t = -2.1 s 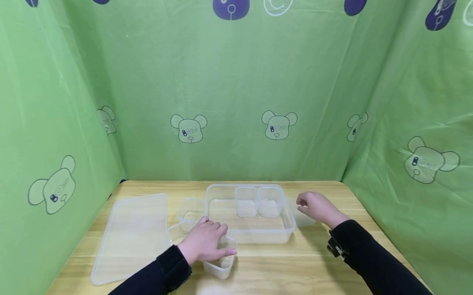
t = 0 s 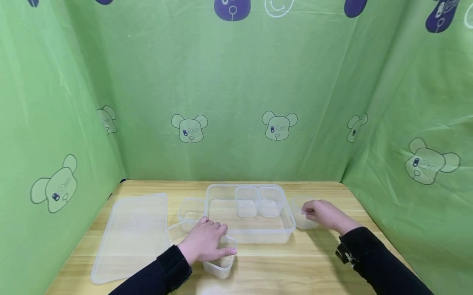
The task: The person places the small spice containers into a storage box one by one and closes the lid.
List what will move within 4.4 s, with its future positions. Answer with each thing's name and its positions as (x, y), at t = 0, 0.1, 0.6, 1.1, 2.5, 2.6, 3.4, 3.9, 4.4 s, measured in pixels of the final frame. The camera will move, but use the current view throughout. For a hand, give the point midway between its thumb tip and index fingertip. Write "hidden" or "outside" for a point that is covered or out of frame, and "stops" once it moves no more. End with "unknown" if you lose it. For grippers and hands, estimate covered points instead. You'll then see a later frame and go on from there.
small clear plastic spice container: (305, 213) (305, 213) (308, 212) (307, 202) (288, 200) (285, 201) (273, 213) (273, 215) (273, 218)
right hand: (314, 216) (315, 216) (317, 210) (314, 201) (296, 201) (294, 203) (285, 212) (285, 216) (284, 220)

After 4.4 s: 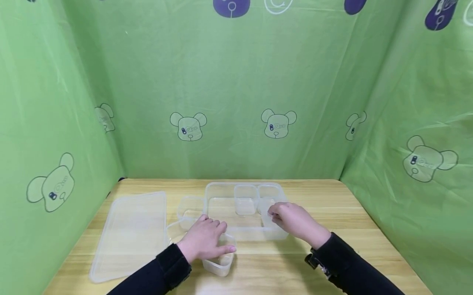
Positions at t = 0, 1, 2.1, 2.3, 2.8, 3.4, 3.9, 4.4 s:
right hand: (283, 218) (282, 223) (281, 223) (280, 223) (282, 222) (282, 217) (287, 209) (292, 206)

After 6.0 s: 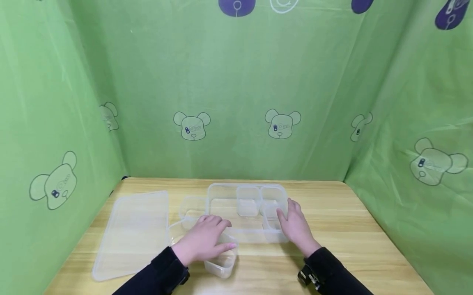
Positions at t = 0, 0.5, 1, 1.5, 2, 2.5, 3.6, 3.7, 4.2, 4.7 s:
small clear plastic spice container: (222, 257) (222, 257) (222, 257) (223, 255) (223, 258) (223, 260) (218, 218) (218, 215) (220, 200) (223, 197)
left hand: (245, 233) (238, 242) (238, 261) (234, 270) (233, 268) (236, 265) (231, 216) (230, 212) (235, 201) (237, 195)

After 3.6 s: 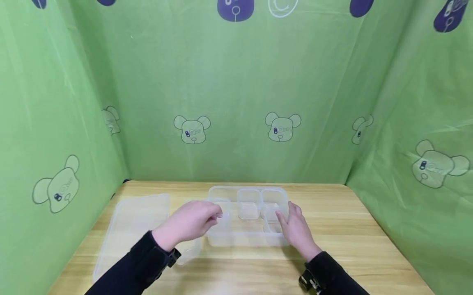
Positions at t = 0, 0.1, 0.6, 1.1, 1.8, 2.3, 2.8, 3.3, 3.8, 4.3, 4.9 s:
small clear plastic spice container: (218, 221) (217, 217) (220, 203) (223, 200) (223, 203) stops
left hand: (231, 219) (230, 215) (235, 204) (237, 198) (238, 201) (236, 206) (235, 208) (235, 207) (239, 209) (240, 208) (231, 206)

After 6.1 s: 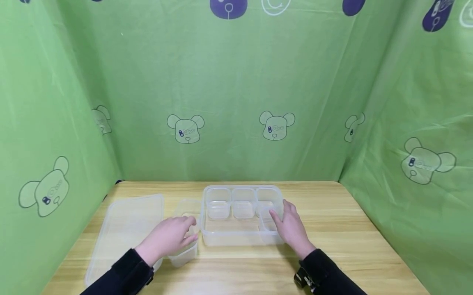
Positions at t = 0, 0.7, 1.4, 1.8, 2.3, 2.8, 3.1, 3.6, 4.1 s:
small clear plastic spice container: (183, 247) (183, 247) (181, 244) (181, 244) (181, 245) (178, 241) (177, 236) (181, 223) (197, 211)
left hand: (208, 230) (206, 245) (202, 251) (200, 250) (197, 244) (195, 239) (194, 234) (199, 223) (216, 213)

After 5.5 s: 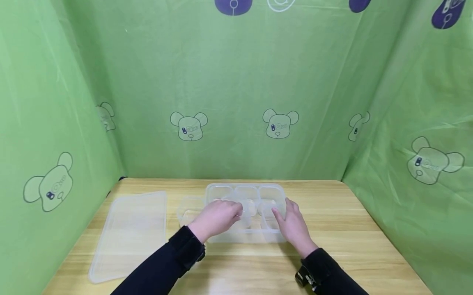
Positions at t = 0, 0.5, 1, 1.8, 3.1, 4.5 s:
small clear plastic spice container: (237, 213) (243, 216) (245, 219) (246, 221) stops
left hand: (250, 215) (256, 221) (261, 224) (265, 226) (261, 224) (214, 209)

